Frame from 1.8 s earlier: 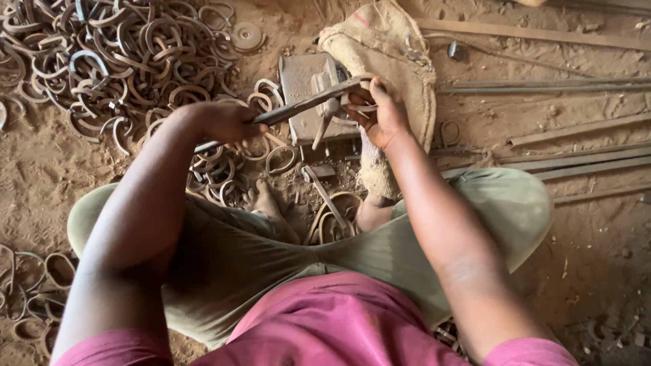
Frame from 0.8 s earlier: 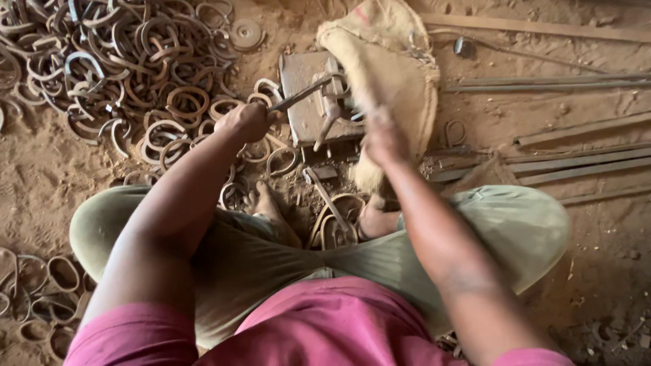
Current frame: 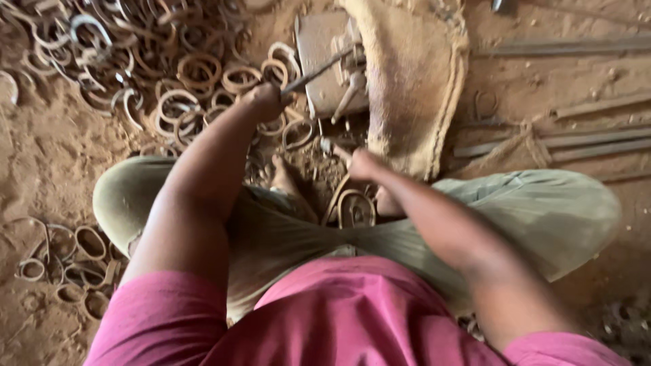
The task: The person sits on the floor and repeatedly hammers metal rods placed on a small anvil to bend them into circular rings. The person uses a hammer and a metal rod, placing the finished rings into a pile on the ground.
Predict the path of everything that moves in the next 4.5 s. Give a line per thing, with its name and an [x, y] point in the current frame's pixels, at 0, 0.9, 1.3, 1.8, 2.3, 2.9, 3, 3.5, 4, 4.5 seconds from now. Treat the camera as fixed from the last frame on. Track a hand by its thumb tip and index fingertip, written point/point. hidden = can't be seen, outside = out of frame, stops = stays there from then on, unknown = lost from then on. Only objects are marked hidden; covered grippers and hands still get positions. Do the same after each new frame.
long metal tongs: [307, 77] [308, 92] [308, 84] [309, 89] [310, 96] [318, 97] [318, 98] [320, 98] [321, 100] [321, 105]
small wooden-handled hammer: [341, 155] [377, 54] [376, 47] [369, 57] [373, 66] [380, 69] [381, 70] [384, 71] [386, 72] [397, 70]
bent iron ring: [355, 56] [350, 70] [347, 61] [345, 67] [348, 72] [355, 76] [356, 77] [358, 78] [359, 79] [367, 75]
left hand: [301, 96]/[278, 103] [296, 111]/[277, 122] [295, 106]/[276, 123] [299, 109]/[278, 128] [300, 114]/[282, 132] [304, 113]/[284, 134] [305, 113]/[285, 132] [306, 114]/[287, 135] [310, 114]/[291, 133] [308, 123]/[287, 140]
right hand: [353, 171]/[355, 170] [373, 83]/[368, 101] [370, 79]/[367, 96] [366, 84]/[364, 98] [369, 93]/[365, 108] [373, 94]/[369, 111] [374, 95]/[370, 112] [375, 97]/[373, 114] [382, 95]/[374, 111] [389, 98]/[382, 117]

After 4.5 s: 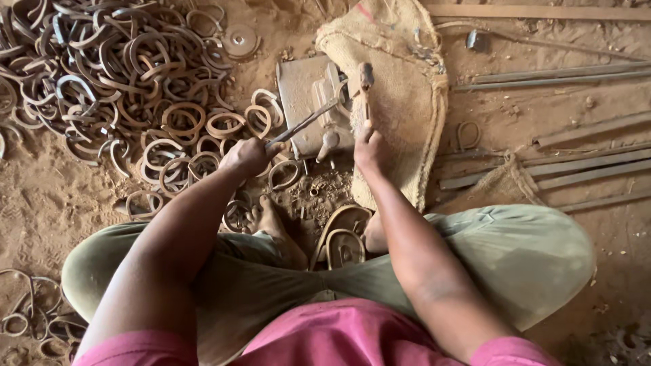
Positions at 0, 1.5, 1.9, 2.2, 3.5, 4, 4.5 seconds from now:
long metal tongs: [297, 128] [294, 133] [294, 115] [295, 118] [308, 126] stops
small wooden-handled hammer: [366, 94] [371, 114] [358, 121] [366, 118] [363, 93] stops
bent iron ring: [344, 98] [348, 112] [343, 105] [345, 104] [340, 104] stops
left hand: [283, 146]/[263, 163] [276, 158]/[272, 148] [281, 140]/[274, 133] [276, 143]/[279, 120] [290, 145]/[277, 167] [292, 152]/[277, 172] [296, 152]/[281, 171]
right hand: [368, 121]/[362, 140] [367, 141]/[359, 154] [359, 149]/[350, 167] [364, 145]/[354, 164] [364, 120]/[361, 137] stops

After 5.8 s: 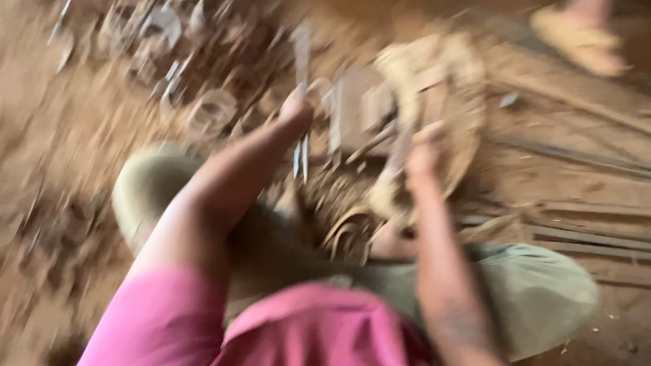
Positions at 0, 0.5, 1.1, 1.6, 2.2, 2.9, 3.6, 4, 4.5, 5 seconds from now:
long metal tongs: [302, 86] [275, 78] [304, 84] [308, 76] [396, 153] [404, 108] [352, 100] [341, 112] [342, 114] [343, 119]
small wooden-handled hammer: [433, 97] [411, 159] [402, 169] [402, 169] [402, 169] [402, 169] [413, 161] [422, 152] [482, 94] [486, 60]
rusty oval iron ring: [311, 165] [311, 165] [315, 160] [330, 205] [473, 167] [518, 121] [404, 95] [397, 100] [395, 106] [393, 106]
left hand: [314, 89]/[314, 78] [272, 106]/[271, 104] [298, 107]/[293, 103] [280, 111]/[304, 87] [348, 177]/[386, 140] [343, 127]/[306, 123] [323, 118]/[297, 122] [317, 133]/[290, 133] [315, 129]/[293, 135] [322, 130]/[294, 148]
right hand: [429, 126]/[425, 132] [382, 187]/[384, 185] [331, 169]/[329, 143] [346, 206]/[342, 199] [523, 167]/[514, 156] [614, 114]/[543, 109] [401, 188]/[402, 184] [408, 175]/[417, 167] [480, 122]/[468, 127] [487, 93]/[461, 113]

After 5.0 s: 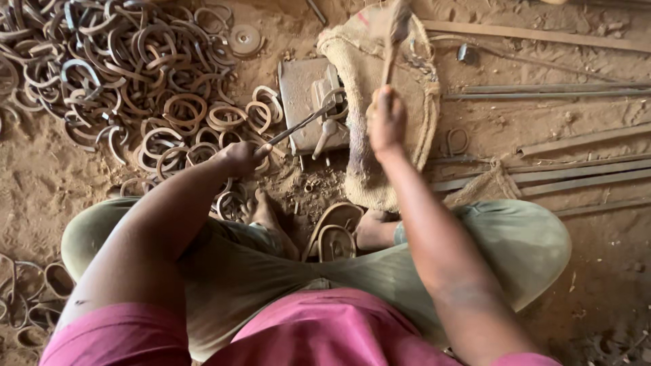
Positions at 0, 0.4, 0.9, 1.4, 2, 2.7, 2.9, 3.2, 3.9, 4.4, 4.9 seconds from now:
long metal tongs: [288, 131] [292, 129] [296, 125] [293, 128] [293, 127] [290, 130] [307, 119] [298, 125] [286, 138] [284, 139] [282, 144]
small wooden-handled hammer: [393, 51] [357, 97] [355, 95] [353, 100] [352, 101] [350, 103] [355, 105] [361, 100] [382, 92] [353, 95] [346, 100]
rusty oval iron ring: [335, 103] [335, 103] [336, 104] [334, 106] [332, 106] [329, 110] [346, 94] [338, 107] [327, 104] [324, 107] [323, 108]
left hand: [271, 147]/[253, 166] [271, 146]/[254, 168] [274, 142]/[256, 157] [273, 143]/[251, 167] [270, 144]/[256, 164] [267, 147]/[247, 170] [282, 140]/[264, 161] [276, 144]/[261, 165] [279, 158]/[258, 162] [273, 163]/[254, 172] [277, 167]/[259, 174]
right hand: [388, 90]/[373, 109] [361, 121]/[356, 140] [356, 118]/[357, 128] [354, 123]/[354, 133] [352, 123]/[351, 135] [349, 124]/[349, 136] [356, 123]/[351, 135] [359, 122]/[358, 135] [369, 121]/[359, 134] [352, 123]/[346, 139] [343, 120]/[345, 128]

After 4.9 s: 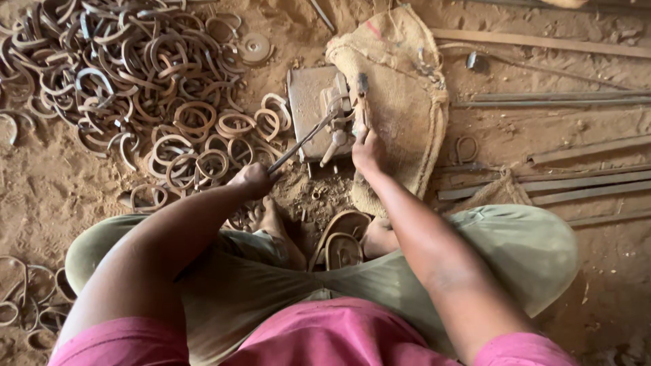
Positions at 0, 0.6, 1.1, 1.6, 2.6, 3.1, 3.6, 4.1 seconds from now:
small wooden-handled hammer: [363, 102] [364, 104] [364, 102] [364, 105] [363, 104] [393, 92] [380, 105] [360, 108]
left hand: [290, 172]/[270, 180] [286, 172]/[262, 185] [285, 171]/[263, 185] [284, 170]/[262, 181] [281, 166]/[259, 178] [284, 164]/[265, 180] [272, 159]/[261, 156] [270, 163]/[251, 170]
right hand: [362, 122]/[363, 132] [362, 125]/[363, 135] [365, 124]/[359, 141] [363, 123]/[360, 138] [360, 122]/[362, 135] [388, 115]/[380, 125] [379, 130]/[369, 136] [364, 129]/[358, 151]

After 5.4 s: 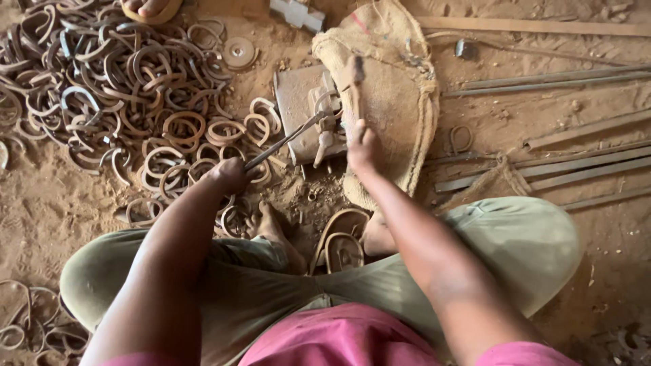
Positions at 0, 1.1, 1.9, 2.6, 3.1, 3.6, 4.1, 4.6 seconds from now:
long metal tongs: [278, 145] [279, 148] [278, 147] [282, 141] [269, 149] [277, 146] [272, 149] [285, 134]
small wooden-handled hammer: [357, 88] [352, 102] [354, 104] [367, 95] [357, 99] [356, 101] [358, 105] [358, 108]
left hand: [264, 170]/[244, 176] [265, 168]/[241, 182] [263, 168]/[242, 185] [270, 164]/[257, 167] [256, 173]/[237, 182] [252, 172]/[247, 171] [251, 173]/[242, 170] [265, 163]/[265, 144]
right hand: [359, 122]/[352, 142] [353, 123]/[353, 141] [355, 127]/[352, 146] [368, 115]/[365, 124] [359, 124]/[358, 137] [358, 127]/[355, 143] [361, 131]/[359, 143] [359, 135]/[357, 149]

